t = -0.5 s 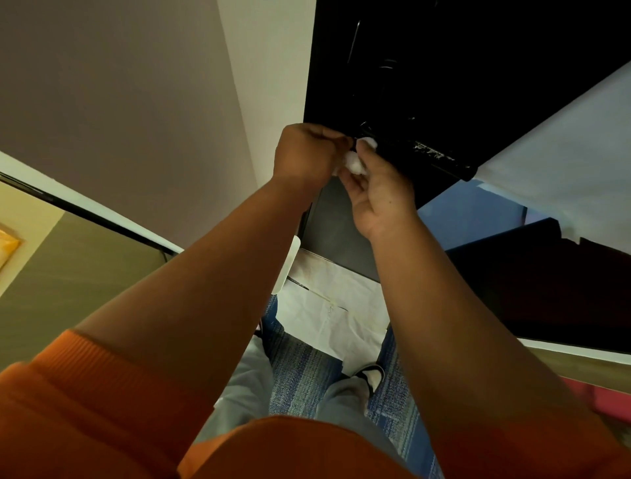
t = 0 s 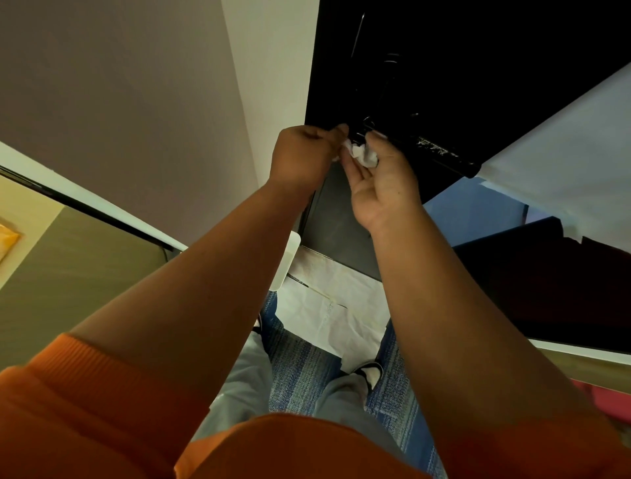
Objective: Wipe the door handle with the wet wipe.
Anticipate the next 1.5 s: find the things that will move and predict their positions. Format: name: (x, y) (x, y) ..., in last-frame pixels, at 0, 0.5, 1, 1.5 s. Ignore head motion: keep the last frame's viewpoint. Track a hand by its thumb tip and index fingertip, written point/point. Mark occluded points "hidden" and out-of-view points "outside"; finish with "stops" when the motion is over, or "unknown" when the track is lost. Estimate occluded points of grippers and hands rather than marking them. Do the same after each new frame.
white wet wipe: (361, 154) (327, 196) (298, 207) (273, 254)
left hand: (340, 129)/(343, 146) (315, 164)/(318, 172) (291, 198)/(290, 190) (267, 240)/(267, 239)
right hand: (361, 140)/(360, 139) (333, 195)/(333, 187) (304, 209)/(311, 193) (284, 245)/(277, 242)

